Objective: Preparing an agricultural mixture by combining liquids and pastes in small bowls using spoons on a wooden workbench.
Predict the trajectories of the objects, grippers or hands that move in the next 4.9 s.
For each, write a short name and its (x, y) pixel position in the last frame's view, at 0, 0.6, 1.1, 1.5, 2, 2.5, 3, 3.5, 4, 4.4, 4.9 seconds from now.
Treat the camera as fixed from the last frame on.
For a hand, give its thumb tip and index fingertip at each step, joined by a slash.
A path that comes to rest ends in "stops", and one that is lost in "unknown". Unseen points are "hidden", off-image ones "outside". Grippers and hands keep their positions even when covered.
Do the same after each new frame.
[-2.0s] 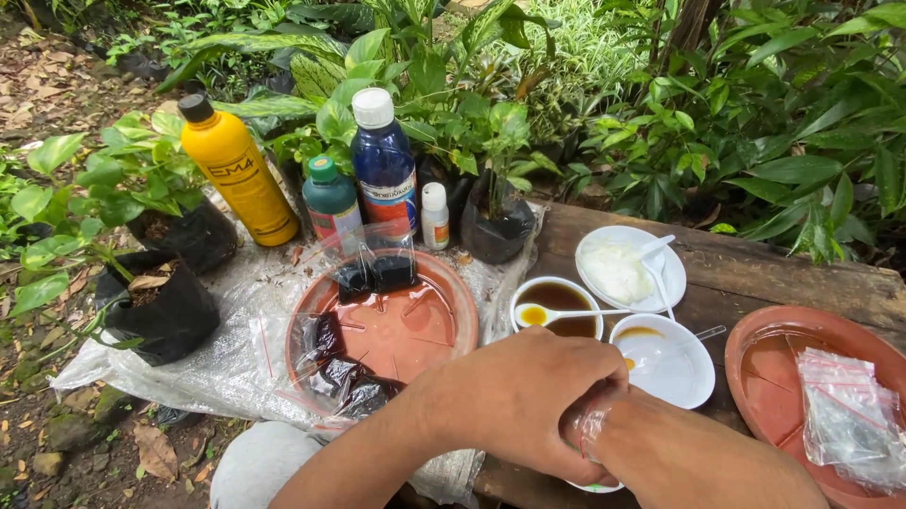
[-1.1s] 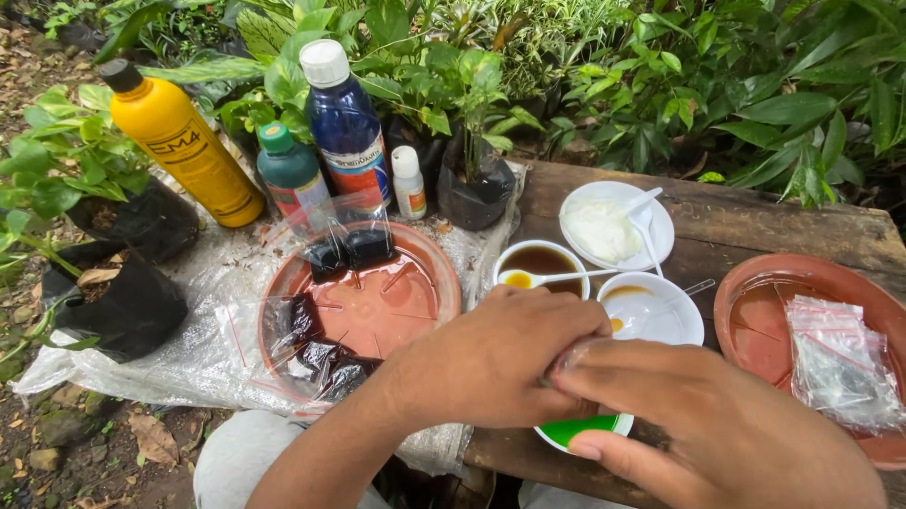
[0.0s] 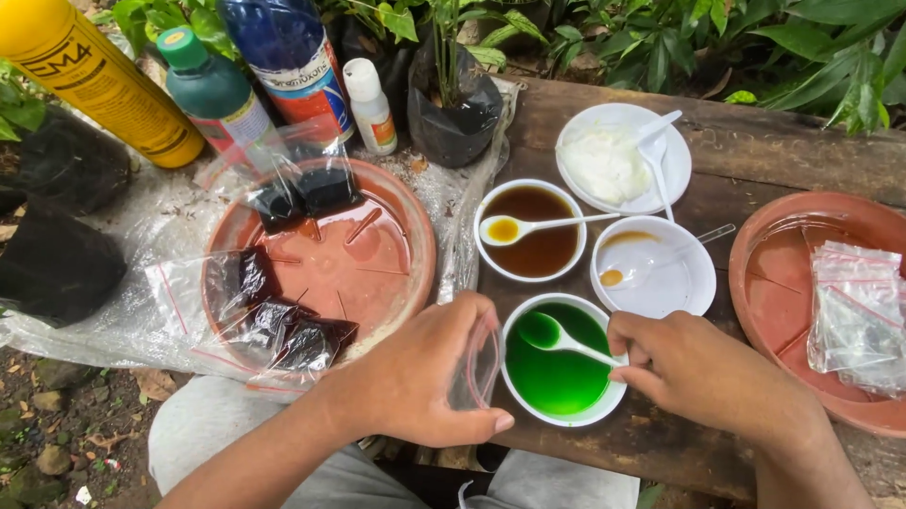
small clear zip bag: (476, 366) (479, 356) (486, 354) (484, 357) (485, 355) (485, 356) (491, 356) (489, 359) (495, 358) (494, 366) (493, 354)
white plastic spoon with green residue: (571, 344) (564, 322) (569, 317) (570, 317) (576, 315) (577, 312) (568, 325) (524, 347) (506, 359) (501, 359) (494, 359)
left hand: (506, 423)/(485, 344) (518, 405)/(489, 345) (526, 409)/(491, 330) (522, 398)/(487, 342) (524, 396)/(488, 340) (521, 391)/(488, 344) (525, 391)/(489, 334) (528, 391)/(490, 338) (523, 386)/(494, 337) (507, 384)/(498, 346) (510, 379)/(491, 340)
right hand: (614, 378)/(624, 365) (613, 297)/(591, 301) (599, 299)/(601, 305) (601, 299)/(605, 305) (608, 297)/(611, 304) (609, 293)/(614, 300) (605, 310)/(614, 314) (560, 343)/(562, 334) (519, 368)/(540, 361) (513, 378)/(528, 371) (527, 363)/(543, 389)

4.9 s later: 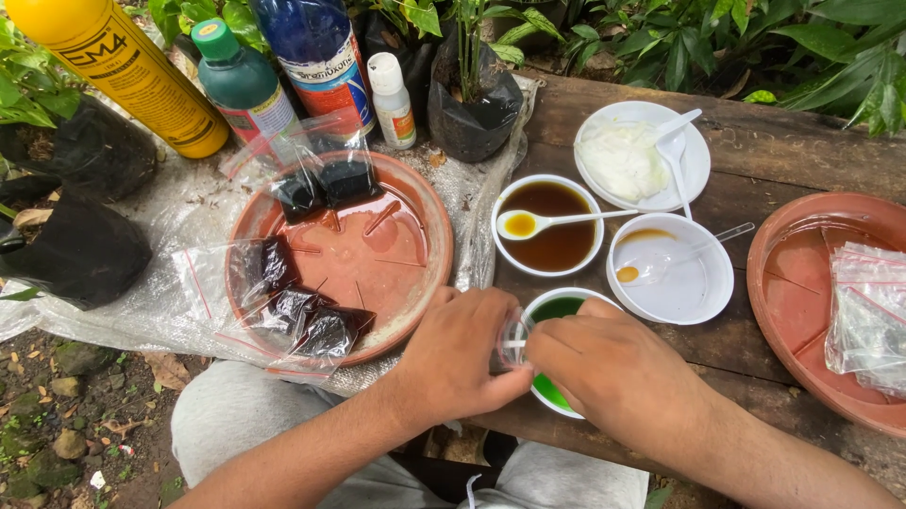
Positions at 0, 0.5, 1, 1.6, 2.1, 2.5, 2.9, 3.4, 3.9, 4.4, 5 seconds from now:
white plastic spoon with green residue: (515, 344) (537, 325) (616, 311) (601, 315) (608, 307) (602, 304) (580, 307) (533, 329) (515, 335) (512, 342) (537, 338)
right hand: (546, 351)/(561, 376) (587, 339)/(571, 308) (661, 292)/(660, 300) (632, 294)/(633, 302) (650, 285)/(648, 291) (649, 284)/(646, 288) (628, 295)/(621, 296) (562, 329)/(574, 327) (545, 340)/(554, 347) (542, 349)/(552, 360) (582, 358)/(576, 355)

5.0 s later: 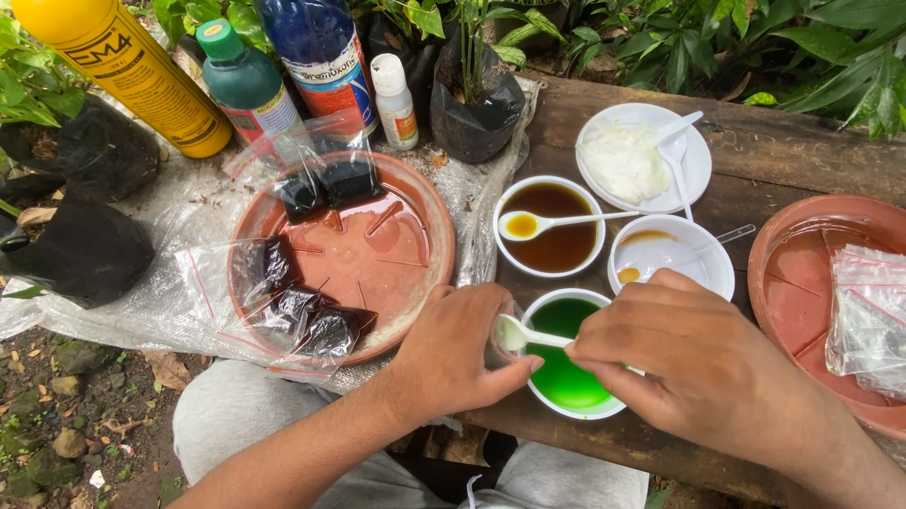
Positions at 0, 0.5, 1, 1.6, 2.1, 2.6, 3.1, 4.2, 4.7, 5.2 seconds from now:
white plastic spoon with green residue: (538, 338) (576, 319) (599, 350) (588, 334) (600, 320) (603, 319) (565, 321) (544, 324) (612, 309) (596, 336)
right hand: (583, 357)/(576, 355) (657, 313)/(634, 302) (654, 323)/(656, 338) (648, 311)/(647, 328) (657, 302)/(652, 312) (667, 307)/(663, 307) (623, 318)/(620, 315) (596, 331)/(597, 319) (679, 297)/(670, 290) (644, 309)/(648, 316)

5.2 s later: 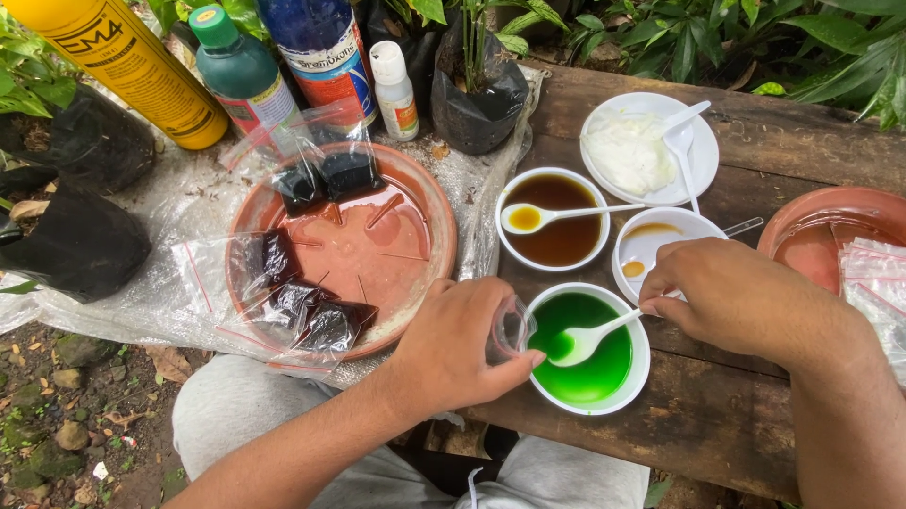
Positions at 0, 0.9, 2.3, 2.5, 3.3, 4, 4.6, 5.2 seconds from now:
white plastic spoon with green residue: (600, 331) (607, 305) (530, 331) (542, 334) (629, 317) (595, 315) (599, 305) (585, 302)
right hand: (649, 304)/(653, 311) (661, 288)/(659, 285) (567, 334)/(569, 328) (593, 340)/(588, 325) (693, 295)/(689, 296) (636, 292)/(633, 292) (649, 281)/(638, 280) (653, 285)/(640, 274)

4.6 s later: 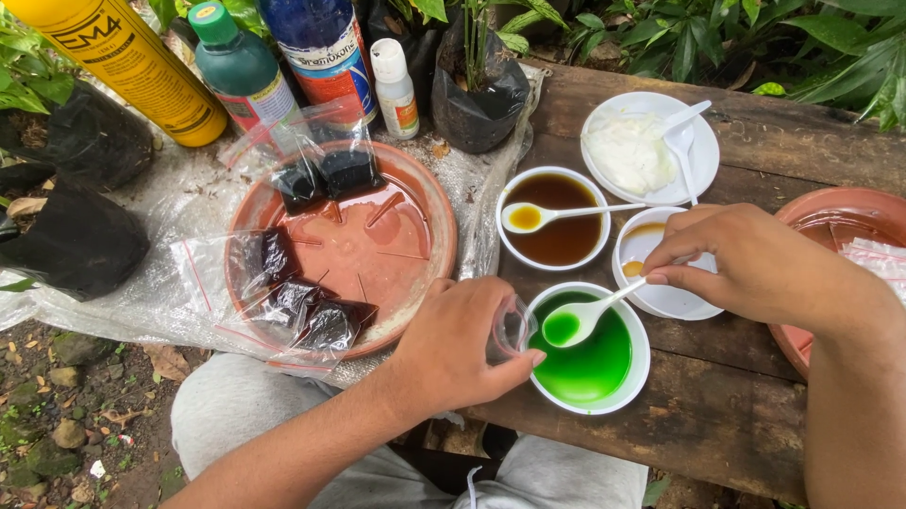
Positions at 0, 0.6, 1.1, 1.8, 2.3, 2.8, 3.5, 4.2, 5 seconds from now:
white plastic spoon with green residue: (600, 305) (587, 302) (544, 319) (527, 329) (581, 304) (611, 342) (606, 310) (606, 305) (537, 331)
right hand: (651, 281)/(640, 280) (655, 285)/(642, 275) (594, 314)/(597, 303) (561, 331)/(569, 324) (658, 305)/(657, 285) (653, 318)/(657, 321) (659, 282)/(653, 289) (674, 283)/(663, 283) (550, 344)/(558, 330)

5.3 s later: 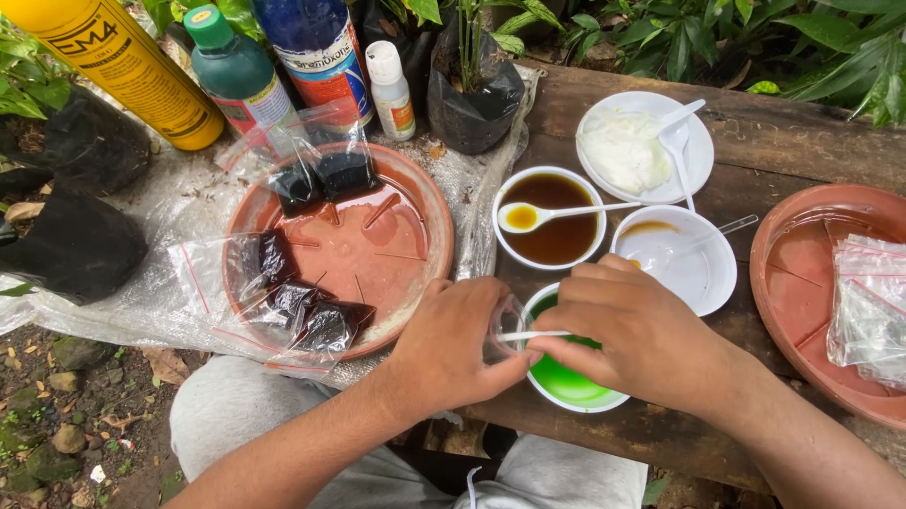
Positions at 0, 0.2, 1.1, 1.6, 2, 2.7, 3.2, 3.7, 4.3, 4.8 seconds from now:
white plastic spoon with green residue: (522, 335) (532, 331) (607, 300) (590, 342) (585, 328) (604, 305) (554, 322) (531, 331) (583, 314) (598, 328)
right hand: (531, 347)/(543, 335) (551, 343)/(563, 329) (679, 301)/(682, 303) (637, 332)/(665, 338) (630, 320)/(668, 327) (671, 302)/(674, 306) (613, 330)/(626, 334) (563, 344)/(579, 338) (655, 323)/(664, 317) (650, 319)/(664, 319)

